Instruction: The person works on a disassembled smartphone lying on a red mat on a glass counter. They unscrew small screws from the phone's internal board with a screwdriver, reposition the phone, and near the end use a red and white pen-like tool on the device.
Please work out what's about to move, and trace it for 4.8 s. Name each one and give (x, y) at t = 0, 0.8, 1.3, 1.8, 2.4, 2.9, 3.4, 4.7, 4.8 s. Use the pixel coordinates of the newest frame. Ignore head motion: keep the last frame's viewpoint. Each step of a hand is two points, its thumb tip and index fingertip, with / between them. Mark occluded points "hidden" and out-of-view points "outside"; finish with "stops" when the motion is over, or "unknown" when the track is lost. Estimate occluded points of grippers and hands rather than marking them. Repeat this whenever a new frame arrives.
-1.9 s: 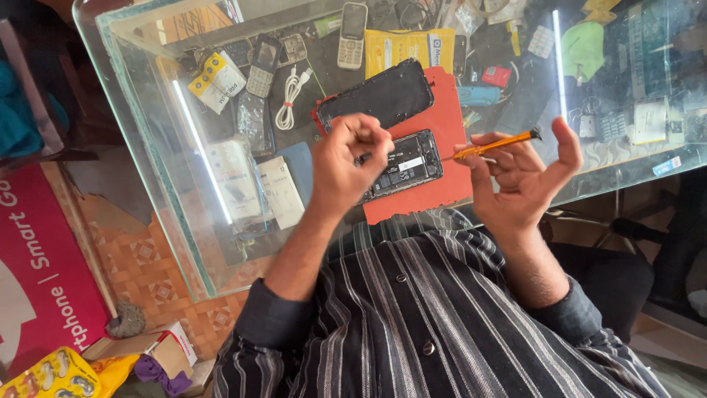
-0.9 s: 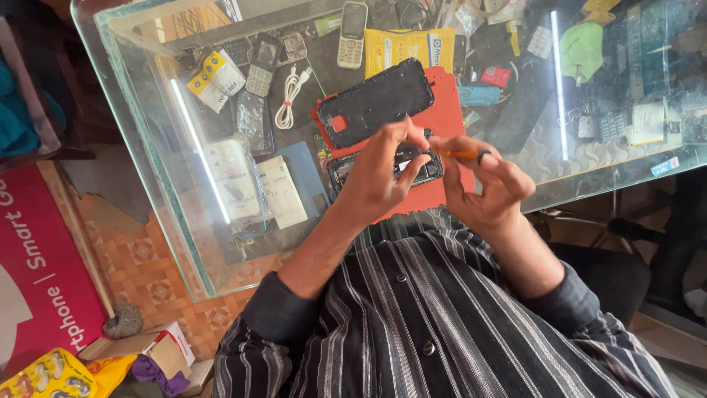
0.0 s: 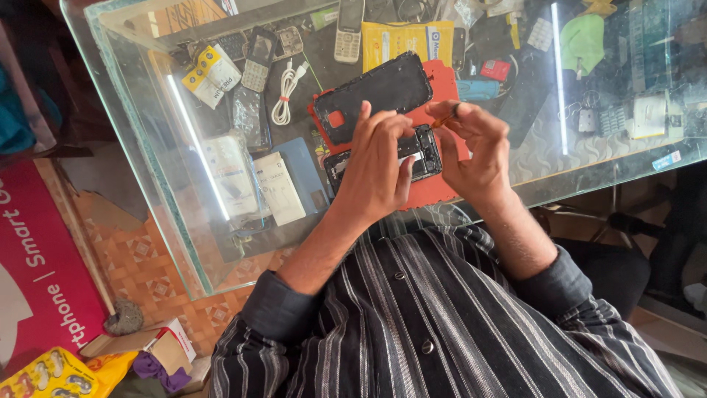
orange precision screwdriver: (444, 118) (454, 127) (460, 123) (478, 120) (483, 140) (475, 141) (449, 130) (453, 121) (449, 119)
left hand: (406, 159)/(408, 126) (397, 150)/(408, 130) (404, 144)/(411, 130) (416, 136)/(413, 141) (423, 143)/(405, 131) (425, 145)/(395, 132) (415, 135)/(413, 124) (412, 141)/(410, 123) (428, 153)/(410, 118)
right hand: (441, 131)/(465, 112) (445, 135)/(479, 119) (449, 130)/(486, 115) (465, 129)/(510, 112) (465, 143)/(524, 138) (458, 145)/(514, 136) (446, 134)/(470, 128) (438, 127)/(474, 117) (436, 131)/(473, 118)

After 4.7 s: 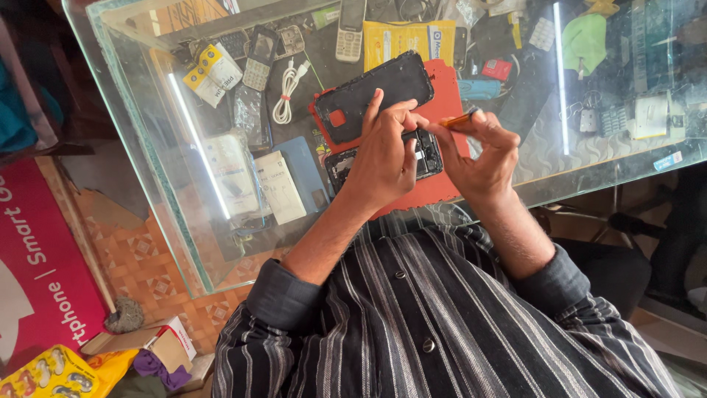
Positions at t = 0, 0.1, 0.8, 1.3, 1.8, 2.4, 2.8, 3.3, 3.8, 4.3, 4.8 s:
orange precision screwdriver: (454, 121) (450, 119) (453, 118) (456, 117) (455, 122) (450, 119) (487, 115) (497, 130) (486, 137) (458, 159) (443, 160)
opened smartphone with exposed battery: (384, 163) (384, 163) (384, 162) (384, 163) (384, 162) (383, 163) (365, 160) stops
left hand: (413, 140)/(411, 123) (429, 152)/(412, 117) (437, 178)/(423, 134) (437, 176)/(430, 139) (440, 176)/(421, 134) (437, 176)/(418, 133) (417, 175)/(401, 132) (368, 116)/(367, 119) (382, 123)/(376, 116) (401, 165)/(372, 147) (405, 161)/(376, 144)
right hand: (439, 126)/(475, 116) (437, 131)/(474, 117) (439, 126)/(474, 116) (437, 125)/(476, 114) (438, 120)/(472, 114) (446, 127)/(474, 112) (472, 122)/(523, 105) (479, 137)/(537, 118) (472, 146)/(528, 125) (440, 162)/(492, 161) (433, 162)/(470, 161)

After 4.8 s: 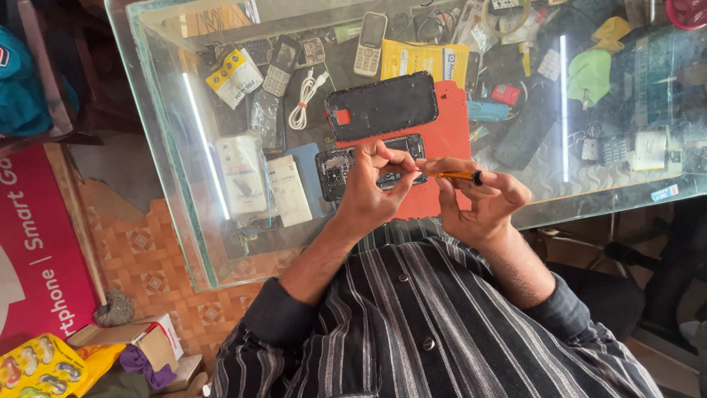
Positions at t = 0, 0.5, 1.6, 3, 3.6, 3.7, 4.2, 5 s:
orange precision screwdriver: (453, 175) (458, 174) (452, 178) (441, 160) (446, 157) (448, 156) (473, 152) (470, 174)
left hand: (414, 174)/(388, 155) (419, 170)/(393, 151) (419, 171)/(395, 152) (394, 175)/(408, 133) (395, 166)/(410, 154) (395, 168)/(410, 157) (414, 164)/(413, 164) (413, 174)/(395, 162)
right hand: (442, 176)/(480, 177) (448, 174)/(486, 179) (441, 178)/(478, 188) (441, 163)/(460, 158) (442, 164)/(466, 158) (442, 163)/(467, 157) (464, 158)/(500, 152) (456, 176)/(503, 178)

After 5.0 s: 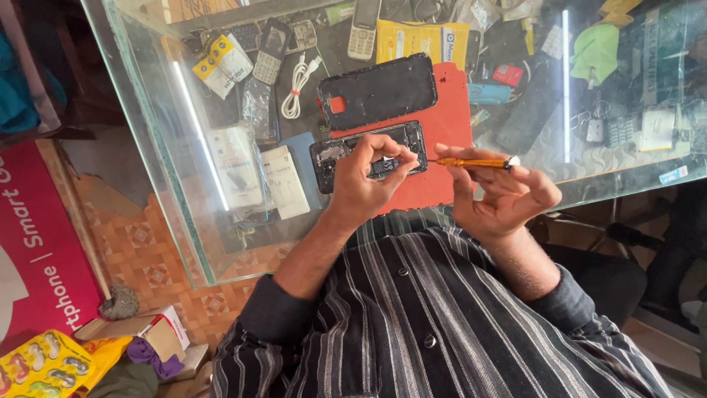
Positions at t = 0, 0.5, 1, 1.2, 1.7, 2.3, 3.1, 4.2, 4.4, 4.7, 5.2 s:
orange precision screwdriver: (472, 163) (461, 167) (450, 166) (447, 160) (446, 152) (446, 151) (442, 149) (443, 145) (439, 142) stops
left hand: (412, 163)/(393, 151) (418, 166)/(387, 148) (417, 162)/(390, 145) (421, 162)/(397, 141) (395, 162)/(403, 135) (398, 156)/(402, 131) (358, 103)/(361, 92) (399, 108)/(396, 104) (393, 122)/(385, 116) (377, 159)/(365, 147) (398, 180)/(377, 167)
right hand: (458, 164)/(507, 167) (446, 168)/(492, 176) (440, 169)/(473, 174) (440, 163)/(468, 165) (442, 156)/(467, 155) (442, 155)/(466, 154) (418, 152)/(460, 140) (428, 149)/(462, 138) (429, 151)/(457, 136) (426, 150)/(447, 139) (424, 147)/(453, 133)

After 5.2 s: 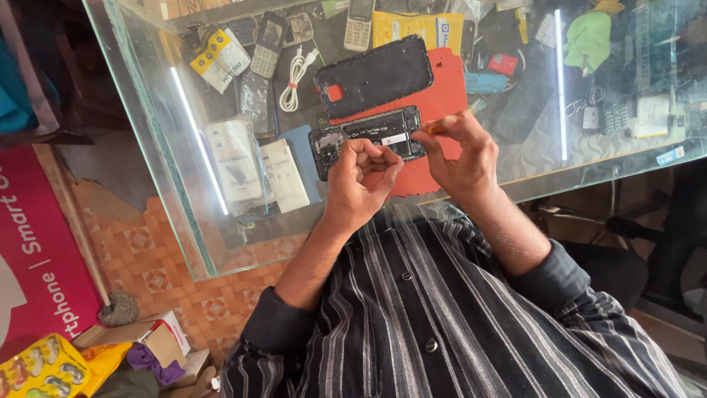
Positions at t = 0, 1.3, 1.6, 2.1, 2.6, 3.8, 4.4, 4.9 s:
orange precision screwdriver: (434, 129) (441, 181) (443, 156) (444, 151) (434, 143) (443, 148) (453, 141) (449, 143)
left hand: (397, 167)/(376, 155) (412, 177)/(384, 162) (408, 164)/(405, 153) (397, 165)/(408, 151) (410, 159)/(400, 137) (392, 158)/(419, 147) (365, 82)/(362, 85) (363, 73)/(361, 76)
right hand: (422, 132)/(451, 115) (434, 182)/(469, 187) (441, 158)/(463, 163) (442, 153)/(466, 153) (420, 154)/(451, 137) (432, 159)/(463, 152) (435, 147)/(471, 135) (434, 147)/(466, 141)

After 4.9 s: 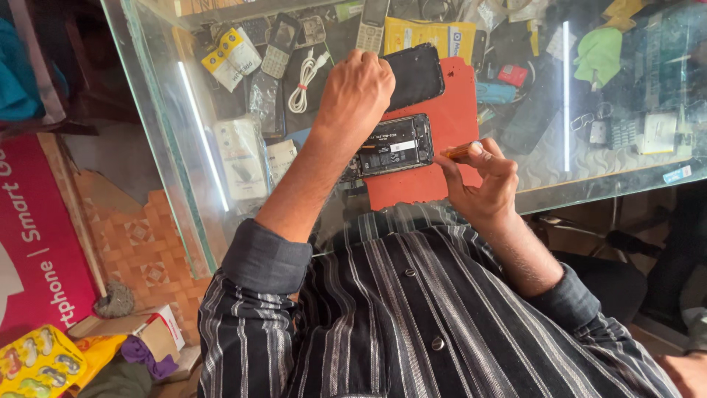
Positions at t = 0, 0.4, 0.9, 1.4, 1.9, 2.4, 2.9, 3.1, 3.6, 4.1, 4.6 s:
orange precision screwdriver: (457, 153) (474, 151) (467, 171) (457, 169) (450, 167) (442, 128) (441, 119) (441, 121) (440, 117) stops
left hand: (373, 78)/(371, 81) (371, 123)/(362, 121) (405, 168)/(377, 157) (411, 171)/(377, 154) (409, 164)/(380, 149) (410, 143)/(395, 108) (387, 151)/(399, 122) (392, 143)/(400, 118) (401, 179)/(377, 144) (401, 177)/(371, 132) (347, 190)/(313, 125)
right hand: (442, 155)/(476, 152) (455, 157)/(504, 147) (457, 165)/(509, 167) (441, 168)/(501, 173) (433, 168)/(485, 166) (438, 135)/(461, 130) (439, 129)/(458, 118) (429, 123)/(458, 114) (426, 119)/(456, 104) (424, 128)/(450, 115) (427, 117)/(460, 102)

